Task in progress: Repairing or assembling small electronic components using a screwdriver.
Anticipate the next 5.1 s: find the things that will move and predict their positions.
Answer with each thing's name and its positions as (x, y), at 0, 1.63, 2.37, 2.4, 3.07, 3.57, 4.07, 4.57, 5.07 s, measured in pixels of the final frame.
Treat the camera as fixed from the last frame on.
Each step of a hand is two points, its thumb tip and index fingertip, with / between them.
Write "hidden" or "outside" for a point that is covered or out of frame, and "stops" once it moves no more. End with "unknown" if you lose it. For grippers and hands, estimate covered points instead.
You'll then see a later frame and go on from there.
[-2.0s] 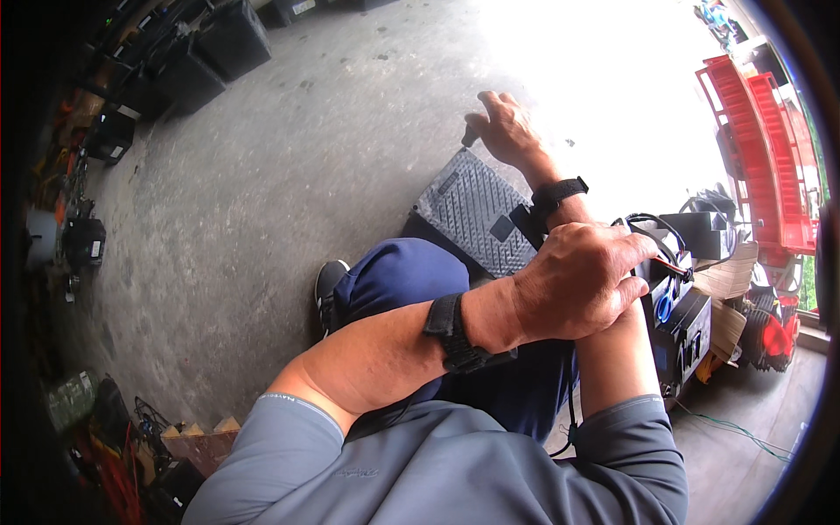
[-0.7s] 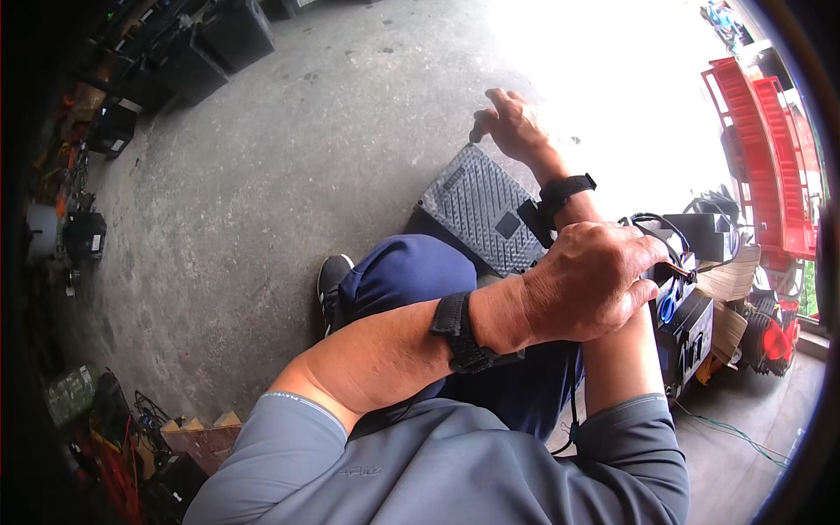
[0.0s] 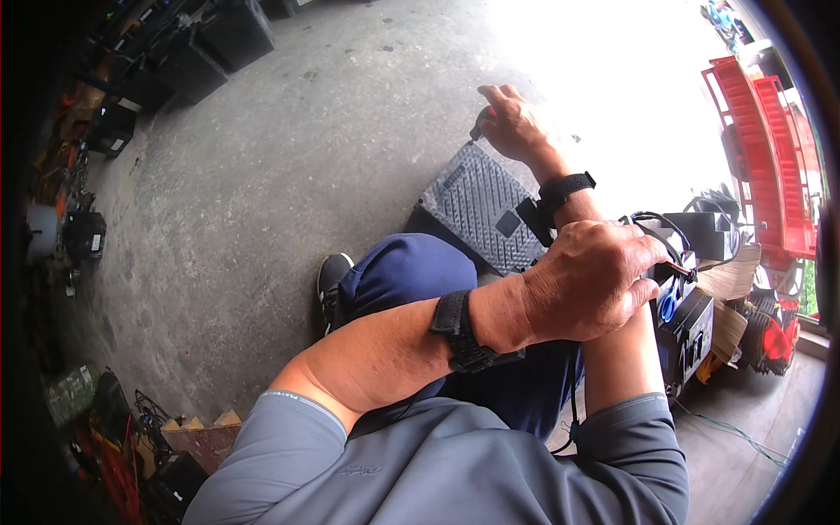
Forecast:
right hand: (487, 113)/(487, 95) (479, 124)/(487, 113) (486, 124)/(487, 113) (488, 126)/(488, 116) (490, 116)/(490, 101) (491, 117)/(489, 100) (488, 119)/(488, 102) (482, 124)/(489, 112) (486, 118)/(491, 108)

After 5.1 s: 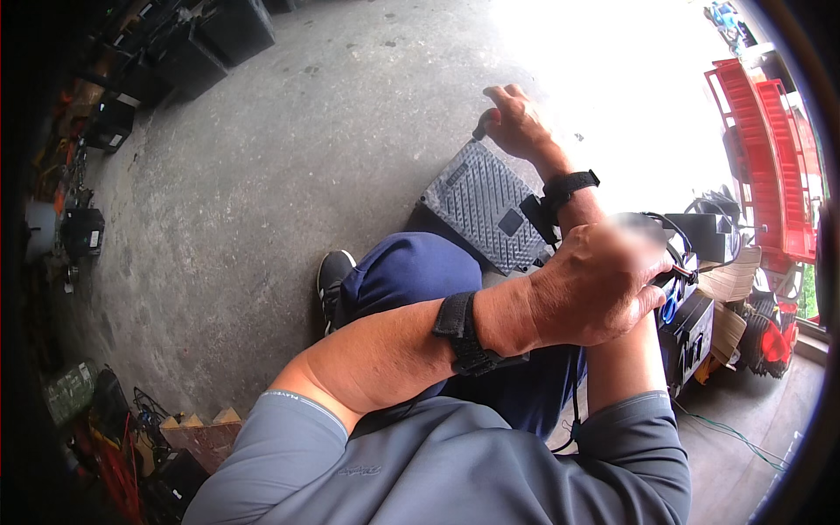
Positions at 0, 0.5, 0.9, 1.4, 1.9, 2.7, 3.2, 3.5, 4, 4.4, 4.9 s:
black screwdriver with red cap: (482, 129) (478, 128) (482, 132) (479, 127) (479, 132) (482, 133) (480, 133) (482, 133) (476, 112) (412, 150) (384, 153)
left hand: (657, 296)/(663, 269) (657, 296)/(662, 270) (656, 297)/(662, 268) (657, 297)/(662, 266) (658, 297)/(663, 269) (659, 298)/(664, 269) (658, 296)/(662, 269) (654, 292)/(660, 261) (468, 117)/(460, 76) (415, 153)/(415, 122) (381, 154)/(378, 120)
right hand: (489, 115)/(494, 106) (496, 115)/(491, 102) (493, 117)/(492, 113) (489, 119)/(494, 119) (490, 117)/(496, 119) (490, 119)/(500, 121) (488, 116)/(500, 120) (484, 123)/(500, 118) (473, 92)/(495, 90) (537, 93)/(531, 97) (500, 114)/(504, 105)

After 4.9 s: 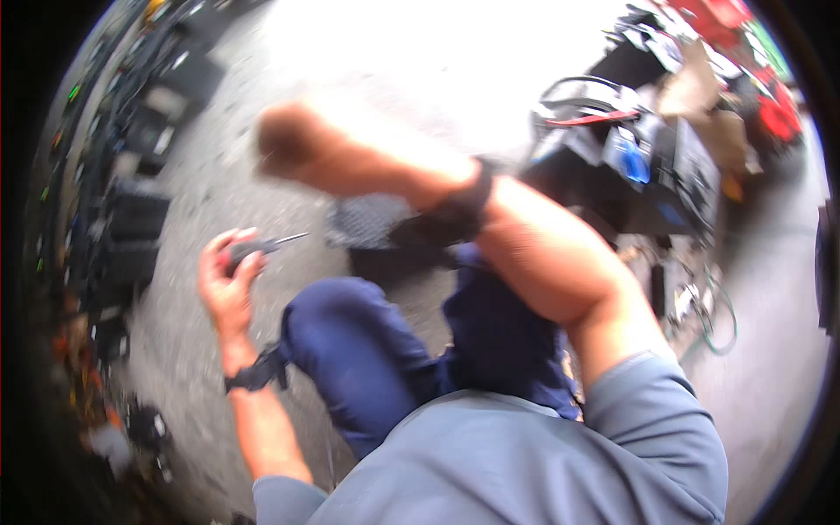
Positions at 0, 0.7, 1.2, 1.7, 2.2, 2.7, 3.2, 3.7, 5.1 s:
black screwdriver with red cap: (262, 247) (624, 135) (724, 244) (720, 234) (721, 234) (729, 224) (626, 155) (574, 158) (360, 34)
small screw: hidden hidden hidden hidden hidden hidden (514, 116) (426, 141) (279, 164)
left hand: (260, 250)/(241, 228) (491, 218)/(483, 163) (500, 226)/(498, 191) (500, 228)/(496, 194) (501, 229)/(496, 194) (501, 231)/(497, 197) (476, 172)/(447, 130) (420, 147)/(421, 134) (297, 153)/(303, 131)
right hand: (269, 177)/(278, 158) (649, 175)/(644, 135) (735, 263)/(734, 260) (732, 251)/(730, 248) (732, 249)/(731, 246) (739, 241)/(739, 237) (685, 190)/(663, 159) (655, 182)/(619, 146) outside

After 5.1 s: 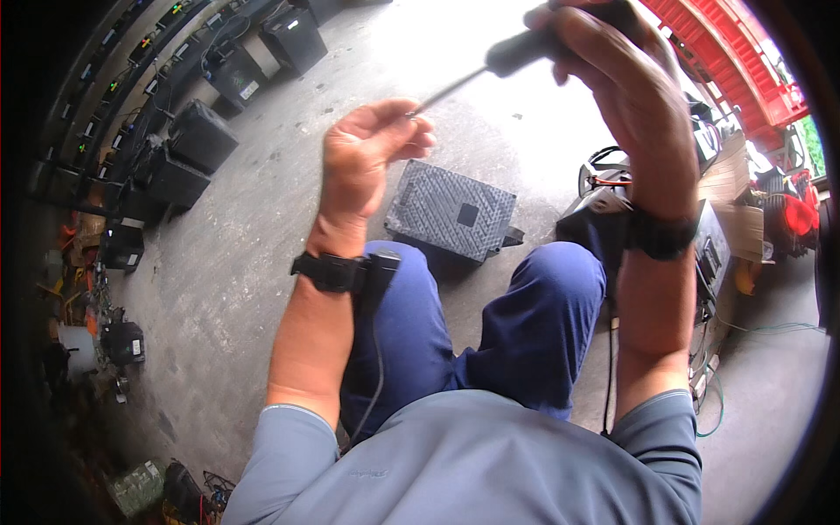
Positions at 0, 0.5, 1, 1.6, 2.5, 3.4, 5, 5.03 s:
black screwdriver with red cap: (505, 58) (349, 156) (356, 168) (349, 196) (374, 220) (381, 223) stops
small screw: (409, 115) (364, 205) (375, 214) (386, 222) hidden hidden hidden hidden
left hand: (403, 124)/(410, 112) (359, 200)/(367, 193) (355, 193)/(347, 147) (347, 201)/(335, 173) (361, 221)/(353, 194) (370, 213)/(342, 201) (370, 213)/(366, 194) (365, 210)/(361, 191)
right hand: (564, 15)/(542, 8) (330, 167)/(346, 150) (336, 177)/(356, 161) (361, 144)/(379, 149) (373, 109)/(385, 116) (542, 33)/(537, 41) (513, 39)/(510, 46) (513, 39)/(510, 46)

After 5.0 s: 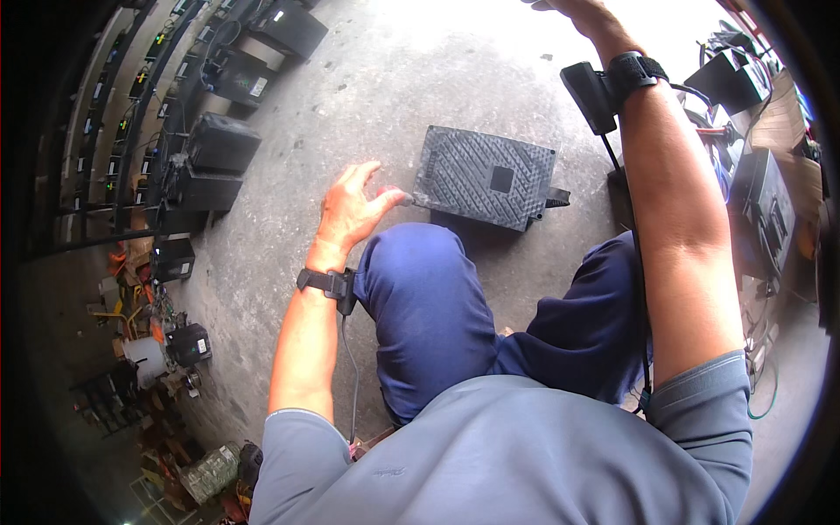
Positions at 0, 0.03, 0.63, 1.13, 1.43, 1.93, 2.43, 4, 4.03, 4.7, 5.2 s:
black screwdriver with red cap: (408, 198) (407, 198) (402, 194) (407, 198) (409, 197) (405, 195) (405, 197) (408, 203) (412, 198) (386, 184) hidden
left hand: (390, 192)/(382, 172) (384, 188)/(377, 169) (398, 198)/(383, 179) (399, 185)/(386, 167) (397, 203)/(381, 191) (393, 196)/(384, 182) (397, 200)/(385, 192) (407, 201)/(395, 194) (408, 202)/(397, 194) (404, 263)/(396, 261) unknown
right hand: outside outside outside outside outside outside outside (438, 67)/(449, 66) (431, 83)/(444, 81) (396, 202)/(397, 198) (400, 196)/(404, 191)

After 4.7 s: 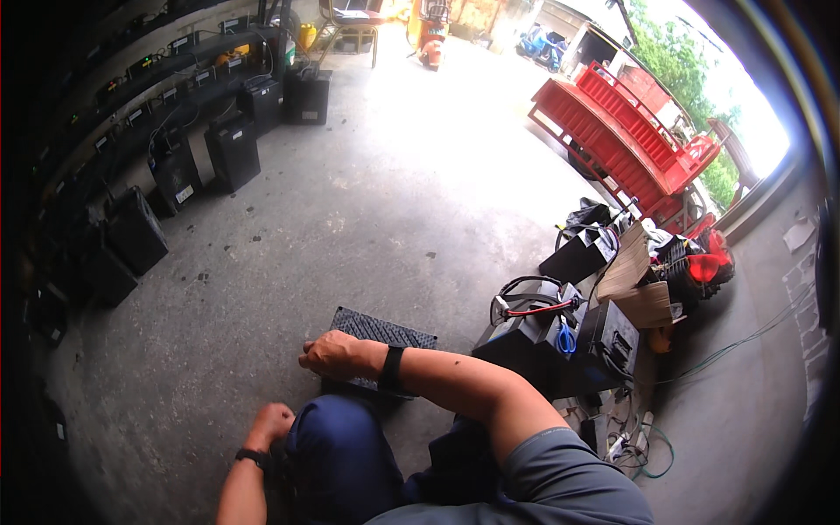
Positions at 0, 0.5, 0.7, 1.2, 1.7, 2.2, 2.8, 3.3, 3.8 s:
black screwdriver with red cap: (307, 349) hidden hidden hidden hidden hidden hidden (315, 365) hidden

